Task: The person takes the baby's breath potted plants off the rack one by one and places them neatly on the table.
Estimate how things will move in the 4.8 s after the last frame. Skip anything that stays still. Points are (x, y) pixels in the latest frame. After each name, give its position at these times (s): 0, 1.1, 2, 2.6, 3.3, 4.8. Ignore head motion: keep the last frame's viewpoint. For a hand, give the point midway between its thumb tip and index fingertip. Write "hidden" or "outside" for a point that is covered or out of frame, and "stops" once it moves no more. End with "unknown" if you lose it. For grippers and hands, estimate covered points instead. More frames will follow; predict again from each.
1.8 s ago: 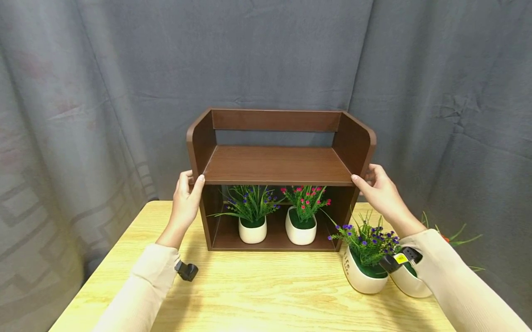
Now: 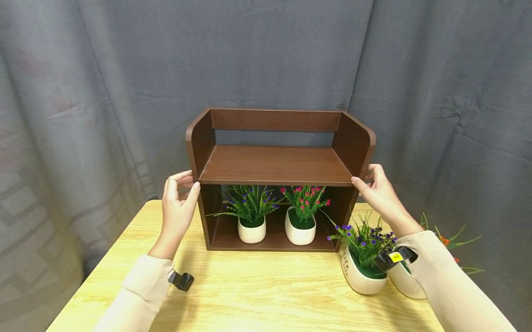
left hand: (195, 180) (228, 193) (270, 219) (291, 235) (293, 227) (300, 220)

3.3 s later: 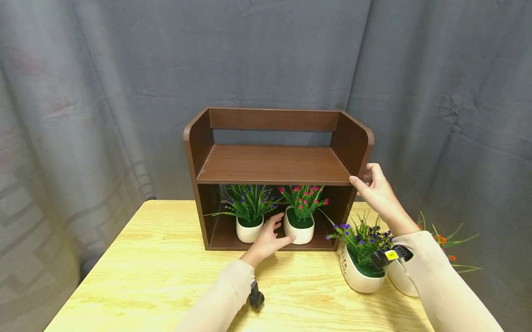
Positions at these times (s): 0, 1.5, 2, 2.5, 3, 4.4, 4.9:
pink baby's breath plant in white pot: (300, 219) (300, 218) (300, 218) (301, 220) (300, 221) (299, 236) (304, 246)
left hand: (292, 226) (299, 219) (300, 220) (301, 221) (299, 222) (297, 242) (302, 254)

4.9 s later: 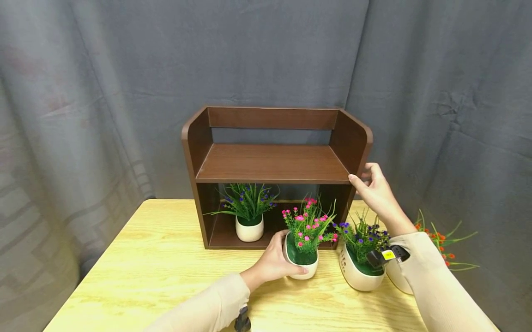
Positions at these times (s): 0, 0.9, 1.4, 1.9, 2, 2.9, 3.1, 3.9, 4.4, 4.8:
left hand: (301, 252) (301, 261) (301, 261) (301, 260) (300, 259) (280, 246) (274, 243) (250, 231) (246, 229) (246, 226)

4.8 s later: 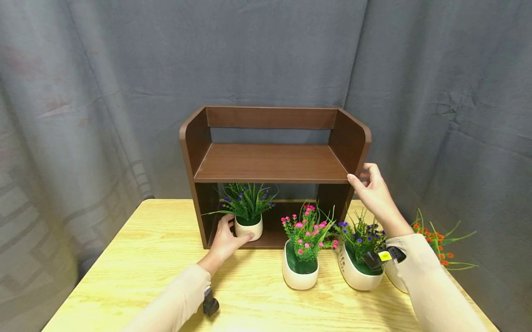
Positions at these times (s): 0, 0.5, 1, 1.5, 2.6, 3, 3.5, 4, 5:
purple baby's breath plant in white pot: (248, 215) (248, 215) (248, 215) (248, 215) (248, 220) (247, 224) (246, 229) (243, 234) (238, 244)
left hand: (245, 226) (247, 221) (255, 220) (255, 220) (257, 229) (254, 234) (253, 238) (251, 248) (246, 262)

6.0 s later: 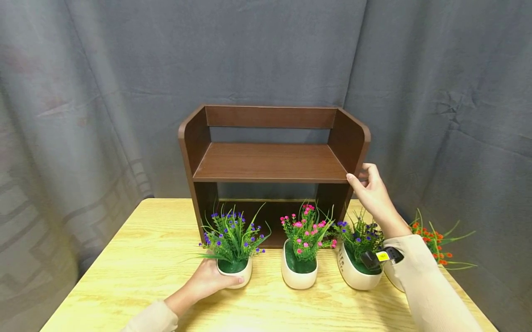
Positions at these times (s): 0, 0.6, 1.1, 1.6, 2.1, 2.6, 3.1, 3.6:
left hand: (241, 276) (240, 278) (240, 272) (233, 265) (215, 252) (211, 239) (205, 221) unknown

